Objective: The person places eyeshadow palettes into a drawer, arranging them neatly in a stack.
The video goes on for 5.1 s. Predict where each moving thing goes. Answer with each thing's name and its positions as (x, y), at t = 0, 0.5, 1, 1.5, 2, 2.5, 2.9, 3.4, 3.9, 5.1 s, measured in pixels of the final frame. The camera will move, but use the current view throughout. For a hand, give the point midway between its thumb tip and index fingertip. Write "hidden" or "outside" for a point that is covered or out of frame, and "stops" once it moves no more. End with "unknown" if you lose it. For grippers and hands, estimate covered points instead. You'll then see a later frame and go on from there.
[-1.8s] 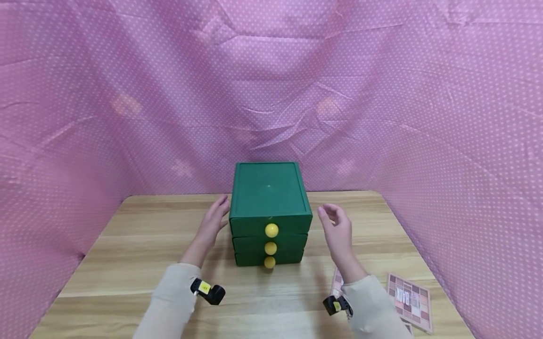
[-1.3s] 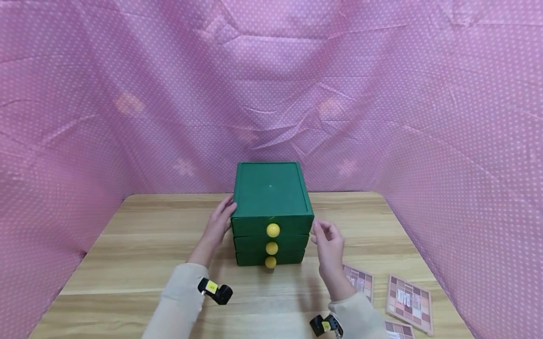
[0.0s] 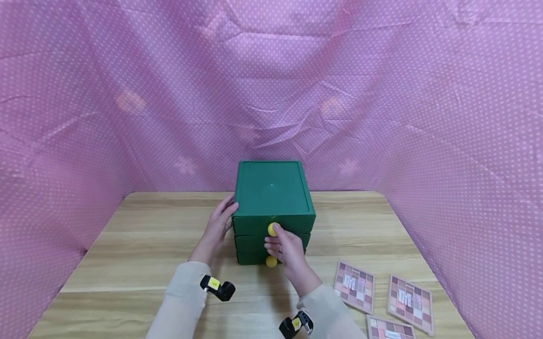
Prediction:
green drawer with yellow knob: (274, 225) (273, 228) (274, 238) (278, 253) (277, 267) (279, 279) (280, 287) (280, 289) (277, 291) (280, 294)
right hand: (268, 227) (267, 231) (267, 243) (270, 259) (270, 273) (271, 286) (272, 295) (272, 297) (267, 298) (363, 288)

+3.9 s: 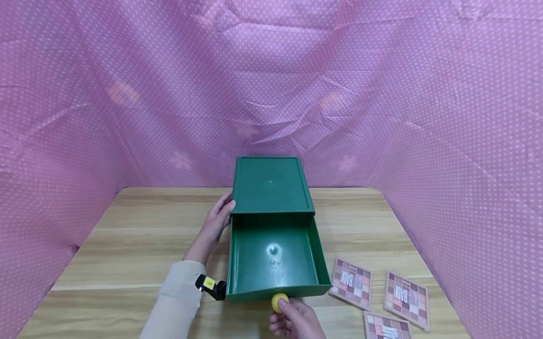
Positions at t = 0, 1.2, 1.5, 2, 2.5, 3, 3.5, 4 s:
pink eyeshadow palette: (350, 283) (350, 283) (350, 283) (353, 284) (354, 284) (358, 278) (365, 262) (369, 240)
right hand: (271, 300) (364, 286) (362, 286) (355, 289) (357, 289) (362, 282) (372, 268) (374, 247)

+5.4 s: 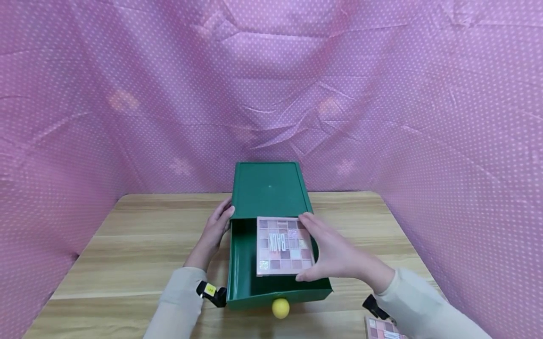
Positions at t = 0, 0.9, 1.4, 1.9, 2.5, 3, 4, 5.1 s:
pink eyeshadow palette: (285, 246) (259, 259) (256, 266) (255, 268) stops
right hand: (293, 244) (266, 255) (262, 260) (261, 260) (269, 245) (309, 242) (393, 277) (405, 303)

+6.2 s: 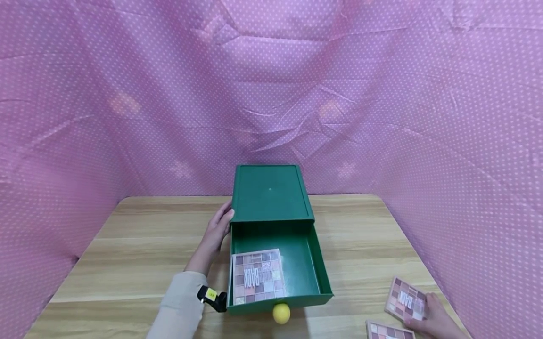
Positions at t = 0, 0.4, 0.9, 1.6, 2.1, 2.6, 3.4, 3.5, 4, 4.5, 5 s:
pink eyeshadow palette: (407, 302) (408, 302) (405, 295) (400, 271) (384, 248) (361, 232) (301, 237) (293, 241) (271, 254) (261, 266) (256, 270)
right hand: (409, 307) (411, 307) (408, 302) (402, 278) (388, 253) (364, 237) (306, 237) (299, 239) (276, 252) (265, 262) (261, 258)

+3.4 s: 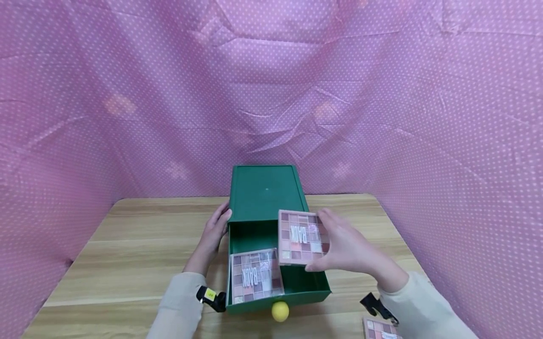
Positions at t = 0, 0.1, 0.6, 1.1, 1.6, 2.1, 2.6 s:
pink eyeshadow palette: (303, 237) (295, 242) (273, 255) (263, 267) (258, 271) stops
right hand: (307, 237) (300, 239) (277, 253) (266, 263) (262, 260) (269, 246) (329, 240)

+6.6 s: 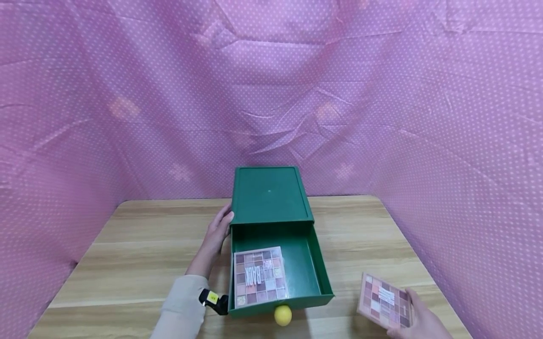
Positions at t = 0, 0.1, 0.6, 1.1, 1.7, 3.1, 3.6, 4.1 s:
pink eyeshadow palette: (386, 304) (386, 296) (384, 264) (368, 234) (324, 226) (260, 270) (261, 275) (262, 276)
right hand: (393, 304) (393, 300) (392, 268) (372, 240) (330, 229) (268, 264) (268, 265) (278, 247)

